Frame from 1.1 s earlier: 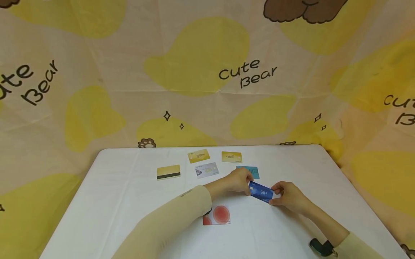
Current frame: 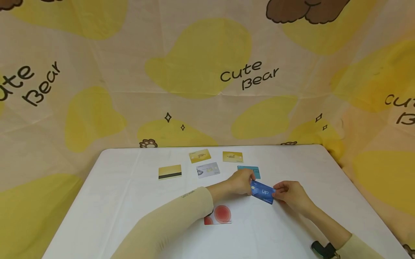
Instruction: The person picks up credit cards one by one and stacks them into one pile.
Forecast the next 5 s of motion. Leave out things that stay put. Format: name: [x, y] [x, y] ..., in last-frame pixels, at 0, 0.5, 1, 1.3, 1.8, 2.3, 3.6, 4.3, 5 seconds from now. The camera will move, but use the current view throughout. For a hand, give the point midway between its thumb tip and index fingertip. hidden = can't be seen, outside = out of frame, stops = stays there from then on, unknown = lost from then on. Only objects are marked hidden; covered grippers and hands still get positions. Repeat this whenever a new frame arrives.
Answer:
dark blue VIP card: [263, 192] [261, 193] [261, 191] [260, 190] [258, 191] [254, 192] [240, 195] [234, 199] [227, 205]
left hand: [251, 188] [250, 186] [250, 185] [250, 184] [248, 184] [242, 186] [227, 190] [221, 194] [214, 201]
right hand: [272, 193] [271, 193] [271, 192] [271, 190] [269, 189] [264, 190] [249, 191] [243, 194] [236, 200]

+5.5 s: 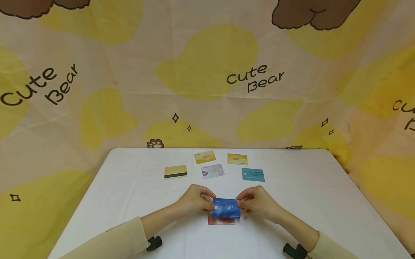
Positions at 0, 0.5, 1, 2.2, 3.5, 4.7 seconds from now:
dark blue VIP card: [226, 208] [223, 212] stops
left hand: [213, 205] [211, 209] [210, 213] [208, 213] [202, 189] [197, 167]
right hand: [234, 204] [231, 208] [229, 210] [229, 211] [235, 184] [227, 165]

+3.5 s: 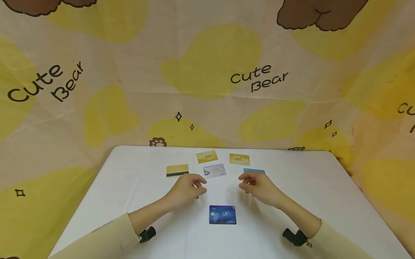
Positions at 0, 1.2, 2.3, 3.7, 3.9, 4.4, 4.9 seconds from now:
left hand: [204, 189] [199, 167] [202, 167] [204, 172] stops
right hand: [237, 184] [229, 165] [223, 164] [219, 169] [220, 169] stops

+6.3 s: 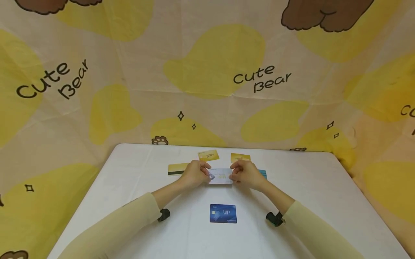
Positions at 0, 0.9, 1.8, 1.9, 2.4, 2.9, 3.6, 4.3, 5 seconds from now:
silver-white VIP card: [221, 176] [224, 184] [224, 192] [224, 194] [225, 199] [224, 205] [224, 211] stops
left hand: [208, 176] [211, 183] [211, 192] [211, 193] [212, 198] [211, 204] [211, 210] stops
right hand: [228, 174] [231, 182] [232, 190] [232, 192] [233, 197] [232, 203] [232, 210] stops

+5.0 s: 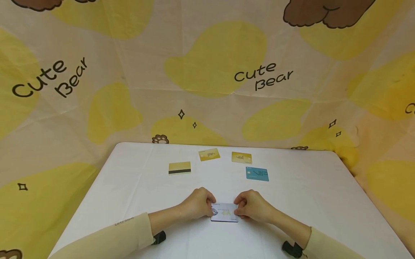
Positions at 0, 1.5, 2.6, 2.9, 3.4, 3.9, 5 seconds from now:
left hand: [211, 211] [211, 211] [197, 187] [191, 182] [182, 174] [174, 169] [166, 167]
right hand: [232, 211] [232, 211] [224, 187] [220, 183] [210, 176] [201, 172] [188, 167]

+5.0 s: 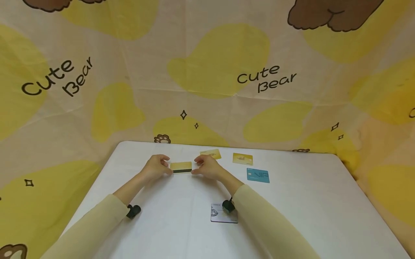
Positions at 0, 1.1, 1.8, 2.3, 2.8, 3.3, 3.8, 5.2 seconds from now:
gold card with black stripe: [181, 168] [180, 167] [181, 167] [180, 168] [180, 168] [178, 166] [178, 168] [191, 179]
left hand: [168, 167] [170, 168] [170, 169] [170, 169] [169, 167] [168, 165] [168, 166] [179, 176]
right hand: [190, 168] [187, 167] [187, 168] [187, 168] [188, 166] [187, 164] [187, 163] [199, 175]

